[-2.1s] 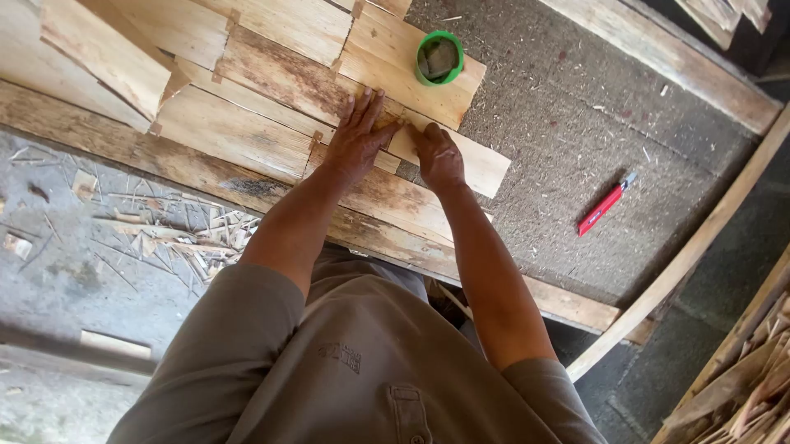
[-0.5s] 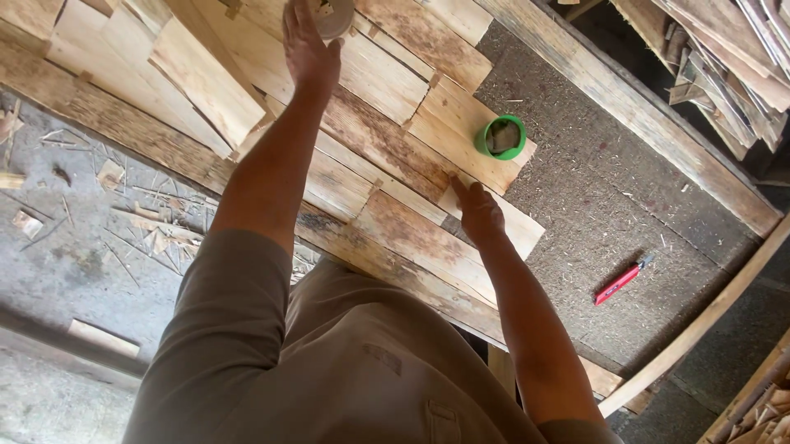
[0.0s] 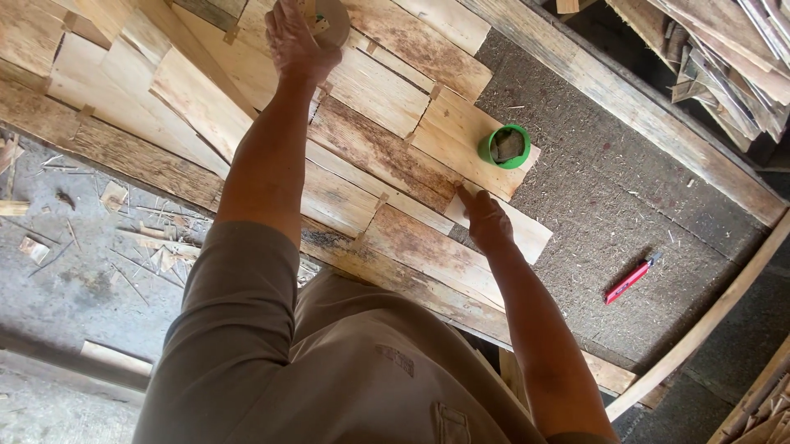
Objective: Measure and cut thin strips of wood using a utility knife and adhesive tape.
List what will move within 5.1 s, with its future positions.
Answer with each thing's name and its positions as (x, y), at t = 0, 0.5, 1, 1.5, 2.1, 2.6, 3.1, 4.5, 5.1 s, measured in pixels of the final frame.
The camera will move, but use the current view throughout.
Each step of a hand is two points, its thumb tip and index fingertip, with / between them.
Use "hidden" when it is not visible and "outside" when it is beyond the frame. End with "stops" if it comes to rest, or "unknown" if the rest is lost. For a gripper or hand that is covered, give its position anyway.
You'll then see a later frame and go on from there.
brown paper tape roll: (323, 23) (396, 105) (409, 132) (402, 131) stops
short piece of brown tape: hidden hidden hidden hidden hidden (414, 132) (406, 130) (519, 222) (501, 193)
left hand: (322, 44)/outside (405, 129)/(375, 61) (418, 162)/(398, 96) (436, 224)/(448, 205) (434, 223)/(448, 200) (438, 222)/(452, 198) (457, 219)/(460, 201) (464, 202)/(463, 198) (501, 179)/(502, 181)
right hand: (479, 217)/(456, 184) (481, 215)/(457, 183) (482, 218)/(460, 184) (472, 214)/(458, 182) (467, 204)/(469, 186) (406, 137)/(419, 134) (404, 138)/(412, 141) (523, 225)/(525, 224) (515, 192)/(512, 187)

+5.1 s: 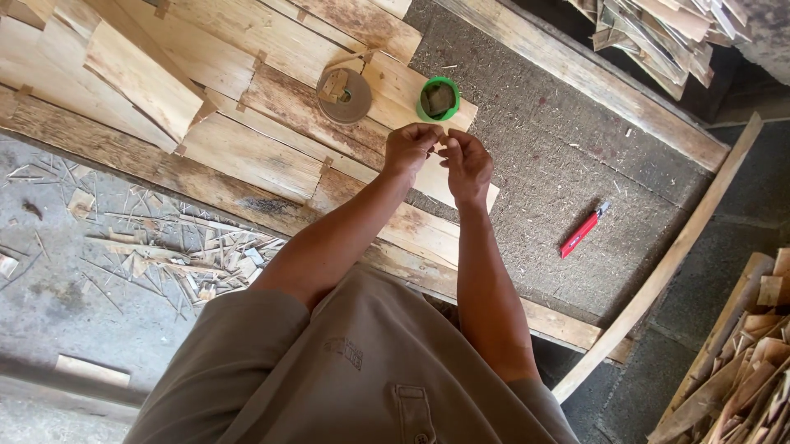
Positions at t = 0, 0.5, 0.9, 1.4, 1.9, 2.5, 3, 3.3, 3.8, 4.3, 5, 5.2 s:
short piece of brown tape: (439, 143) (438, 112) (437, 107) (443, 114) (442, 113) (435, 112) (430, 112) (422, 127) (413, 149) (404, 147) (397, 146) (397, 145)
left hand: (439, 129)/(441, 131) (437, 105)/(430, 105) (438, 101)/(397, 92) (432, 99)/(396, 86) (442, 103)/(432, 80) (440, 105)/(430, 77) (433, 106)/(416, 89) (419, 126)/(405, 109) (399, 168)/(398, 155) (387, 181)/(396, 156) (381, 178)/(391, 156) (380, 177)/(391, 155)
right hand: (451, 138)/(449, 134) (442, 109)/(453, 106) (446, 109)/(459, 103) (454, 114)/(471, 110) (460, 110)/(475, 98) (446, 107)/(472, 102) (464, 107)/(464, 107) (440, 130)/(439, 130) (432, 140)/(430, 145) (408, 140)/(412, 140) (400, 136)/(403, 137) (397, 134)/(406, 135)

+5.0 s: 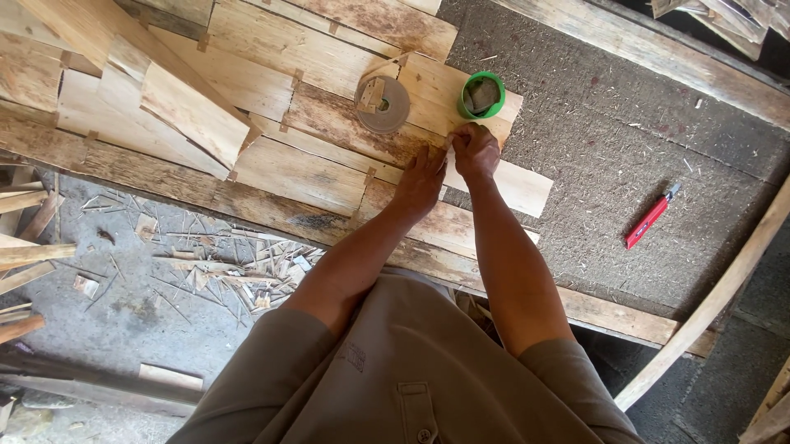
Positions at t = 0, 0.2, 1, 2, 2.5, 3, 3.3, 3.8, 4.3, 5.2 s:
red utility knife: (650, 216) (650, 216) (650, 216) (650, 216) (650, 216) (650, 216) (655, 213) (649, 213) (610, 204) (522, 194)
left hand: (434, 180)/(443, 156) (433, 179)/(442, 155) (431, 181)/(442, 154) (431, 182)/(442, 155) (431, 174)/(441, 161) (428, 181)/(445, 159) (428, 179)/(444, 160) (437, 188)/(447, 163) (462, 212)/(454, 180) (466, 215)/(465, 184)
right hand: (452, 136)/(455, 136) (448, 134)/(458, 134) (452, 123)/(465, 131) (456, 129)/(466, 133) (448, 151)/(461, 136) (516, 188)/(515, 177) (614, 230)/(647, 219) (640, 231)/(645, 232) (617, 219)/(622, 210) (540, 207)/(532, 196)

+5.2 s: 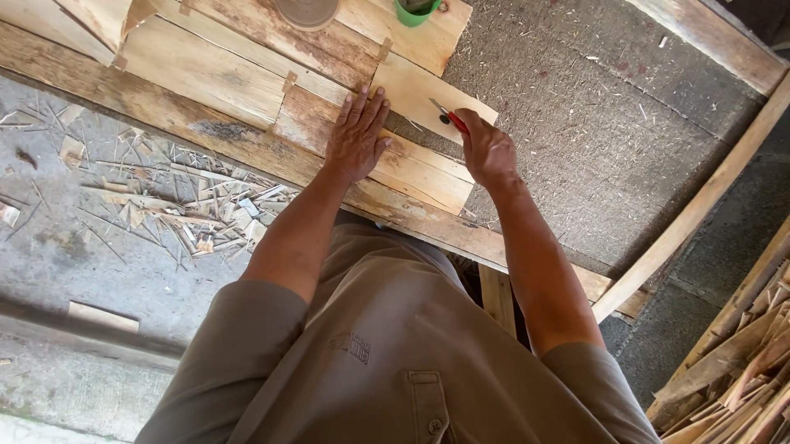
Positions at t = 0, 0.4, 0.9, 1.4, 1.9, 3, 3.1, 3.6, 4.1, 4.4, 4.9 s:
red utility knife: (459, 123) (427, 151) (416, 148) (417, 147) (425, 151) (454, 164) (458, 167) (476, 177) (488, 184) (504, 190) (558, 193)
right hand: (466, 124)/(460, 113) (440, 159)/(429, 143) (434, 163)/(418, 141) (436, 166)/(420, 142) (444, 164)/(429, 148) (475, 178)/(459, 164) (476, 177)/(463, 164) (493, 189)/(482, 173) (504, 194)/(492, 178) (515, 199)/(506, 187) (563, 200)/(571, 189)

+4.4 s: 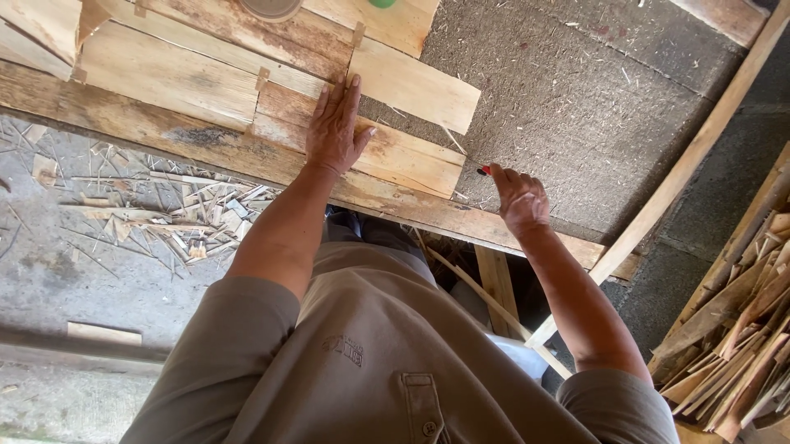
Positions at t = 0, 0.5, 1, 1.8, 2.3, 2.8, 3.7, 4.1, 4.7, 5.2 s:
red utility knife: (491, 170) (545, 168) (550, 166) (550, 166) (550, 166) (550, 166) (483, 128) (433, 113) (440, 115) (456, 120)
thin wood sliver: (452, 137) (452, 137) (444, 102) (299, 41) (260, 117) hidden hidden hidden hidden hidden
left hand: (375, 127)/(354, 75) (371, 125)/(351, 76) (372, 125)/(349, 73) (370, 126)/(341, 72) (357, 118)/(343, 72) (365, 118)/(360, 79) (361, 114)/(379, 83) (372, 121)/(394, 89) stops
right hand: (503, 177)/(493, 166) (550, 173)/(558, 161) (468, 138)/(467, 139) (395, 114)/(405, 111) (392, 170)/(402, 164) (478, 160)/(481, 147) (484, 125)/(480, 125) (450, 115)/(433, 110) (462, 119)/(441, 113) (476, 123)/(454, 118)

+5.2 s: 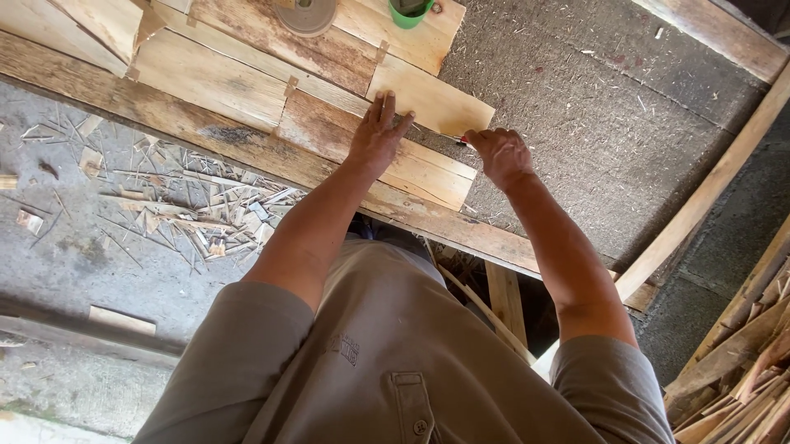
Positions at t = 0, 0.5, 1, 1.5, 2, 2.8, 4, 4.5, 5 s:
red utility knife: (469, 139) (481, 145) (489, 150) (507, 161) (470, 140) (541, 153) stops
thin wood sliver: hidden hidden (441, 141) (441, 141) (441, 141) (441, 141) (409, 126) (412, 131) hidden
left hand: (390, 136)/(413, 111) (389, 134)/(416, 109) (386, 136)/(415, 110) (383, 137)/(413, 111) (386, 137)/(412, 110) (382, 138)/(400, 104) (375, 136)/(380, 80) (368, 135)/(383, 82) (368, 133)/(386, 84)
right hand: (490, 144)/(469, 138) (505, 146)/(484, 146) (513, 154)/(488, 146) (527, 165)/(502, 152) (483, 140)/(467, 138) (542, 155)/(540, 158) (411, 128)/(418, 128) (418, 149)/(423, 151) (357, 199)/(348, 188)

